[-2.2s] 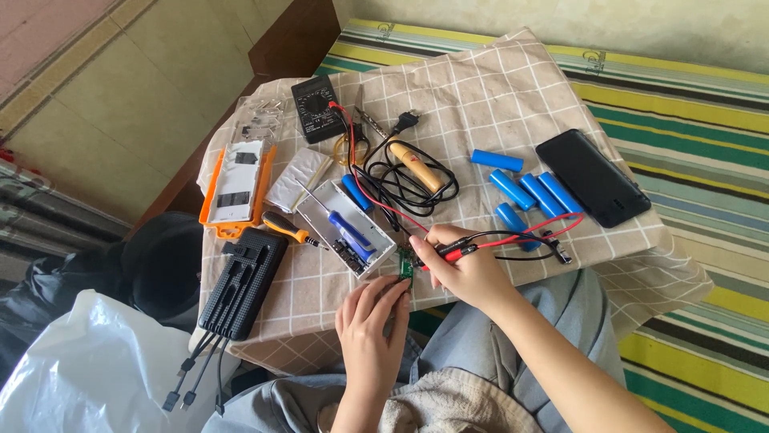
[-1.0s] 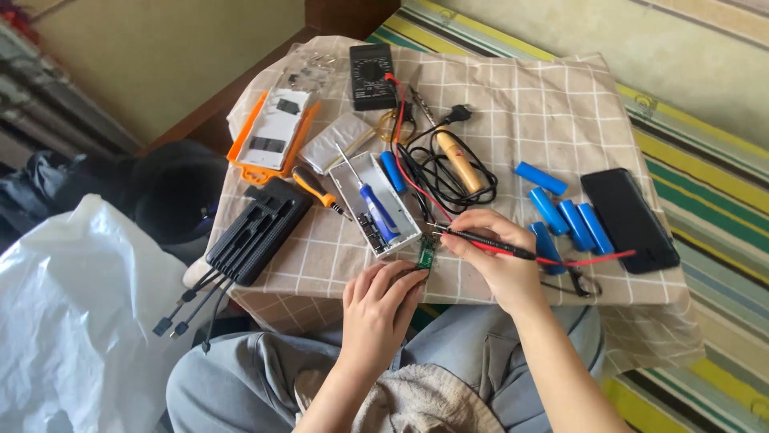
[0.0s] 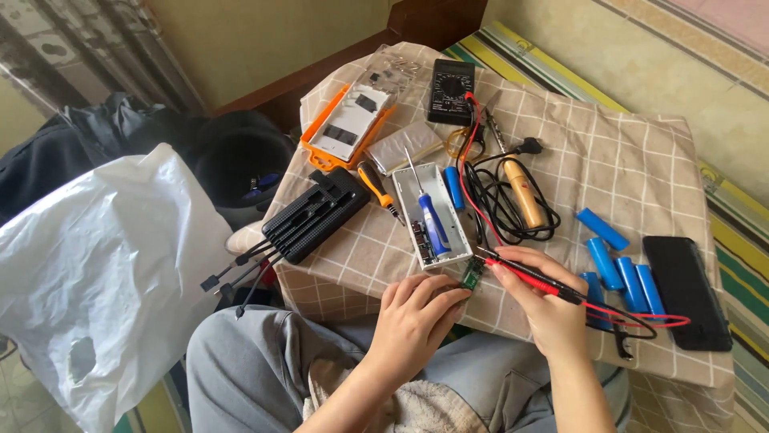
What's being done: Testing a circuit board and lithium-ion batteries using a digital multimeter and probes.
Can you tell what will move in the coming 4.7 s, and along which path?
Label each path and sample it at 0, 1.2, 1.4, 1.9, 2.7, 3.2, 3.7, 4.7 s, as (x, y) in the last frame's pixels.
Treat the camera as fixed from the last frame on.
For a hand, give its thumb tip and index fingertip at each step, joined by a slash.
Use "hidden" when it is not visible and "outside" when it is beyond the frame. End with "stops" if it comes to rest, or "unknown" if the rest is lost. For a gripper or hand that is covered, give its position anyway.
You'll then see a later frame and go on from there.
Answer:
left hand: (460, 310)/(466, 290) (461, 310)/(464, 290) (461, 311)/(464, 291) (461, 310)/(465, 292) (460, 308)/(465, 290) (459, 307)/(460, 289) (460, 309)/(458, 291) (461, 300)/(452, 282)
right hand: (500, 275)/(500, 255) (493, 267)/(495, 267) (492, 269)/(495, 266) (488, 272)/(491, 264) (492, 269)/(494, 262) (491, 273)/(497, 265) (490, 274)/(497, 271) (498, 267)/(500, 258)

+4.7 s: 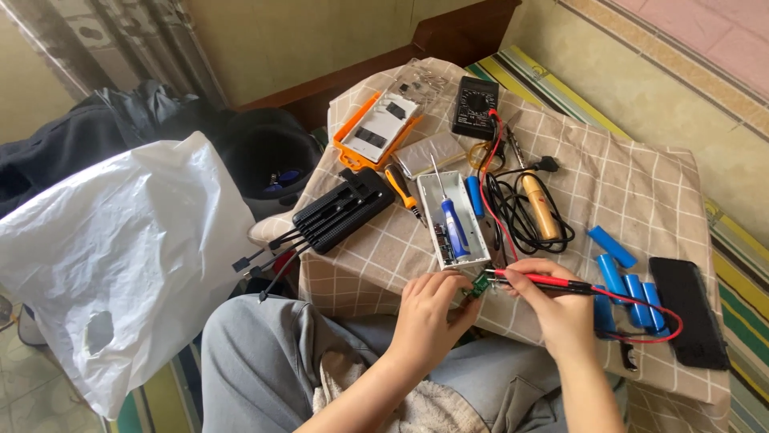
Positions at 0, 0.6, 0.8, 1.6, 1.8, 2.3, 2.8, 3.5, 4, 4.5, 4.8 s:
red and black multimeter probes: (541, 281) (525, 298) (517, 306) (513, 300) (500, 305) (525, 287) (518, 296) (520, 290) (521, 291) (518, 285) (514, 278)
left hand: (476, 305)/(469, 287) (473, 307)/(467, 284) (470, 313)/(467, 285) (472, 305)/(463, 276) (471, 306)/(464, 274) (472, 305)/(462, 271) (473, 305)/(462, 275) stops
right hand: (512, 278)/(514, 269) (496, 301)/(500, 285) (489, 308)/(492, 292) (491, 303)/(491, 293) (488, 311)/(482, 297) (499, 285)/(498, 286) (492, 295)/(495, 298) (490, 290)/(489, 284) (490, 293)/(490, 285) (494, 291)/(493, 289) (484, 283)/(492, 291)

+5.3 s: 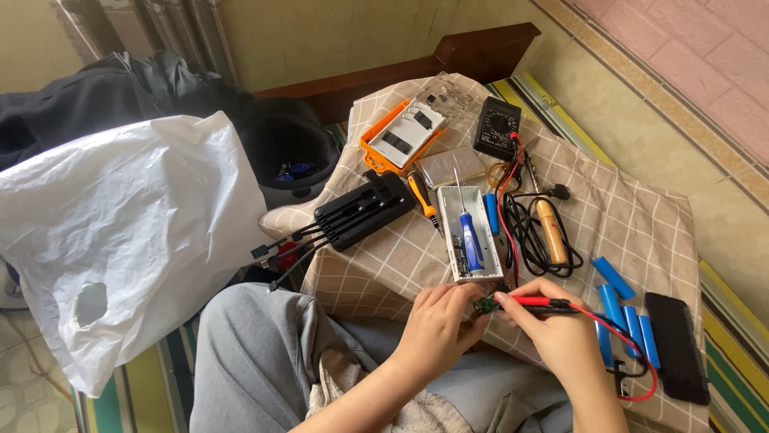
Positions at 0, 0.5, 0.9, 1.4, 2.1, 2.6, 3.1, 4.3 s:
red and black multimeter probes: (537, 304) (533, 306) (529, 296) (529, 293) (536, 299) (532, 293) (528, 287) (538, 301)

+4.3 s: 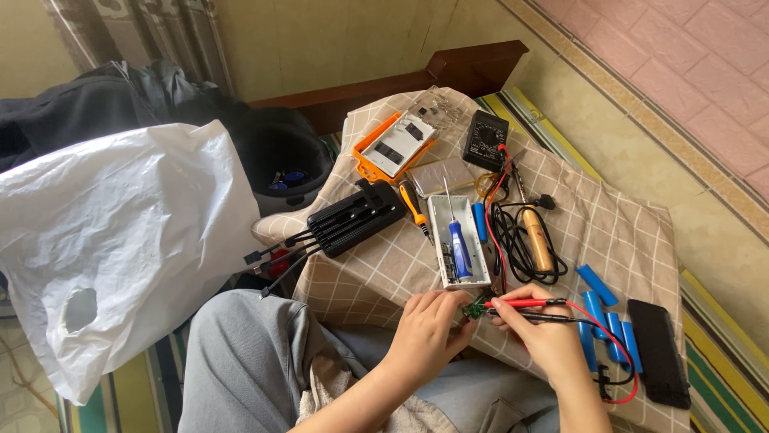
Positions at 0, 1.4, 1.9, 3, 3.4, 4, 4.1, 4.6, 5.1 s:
red and black multimeter probes: (526, 308) (521, 320) (520, 337) (513, 344) (515, 344) (509, 348) (511, 348) (527, 338) (518, 343)
right hand: (498, 307)/(501, 306) (487, 308)/(496, 318) (484, 328)/(490, 323) (486, 340)/(487, 325) (486, 338)/(486, 327) (481, 338)/(484, 327) (484, 341)/(488, 331) (498, 335)/(495, 328) (487, 341)/(485, 333)

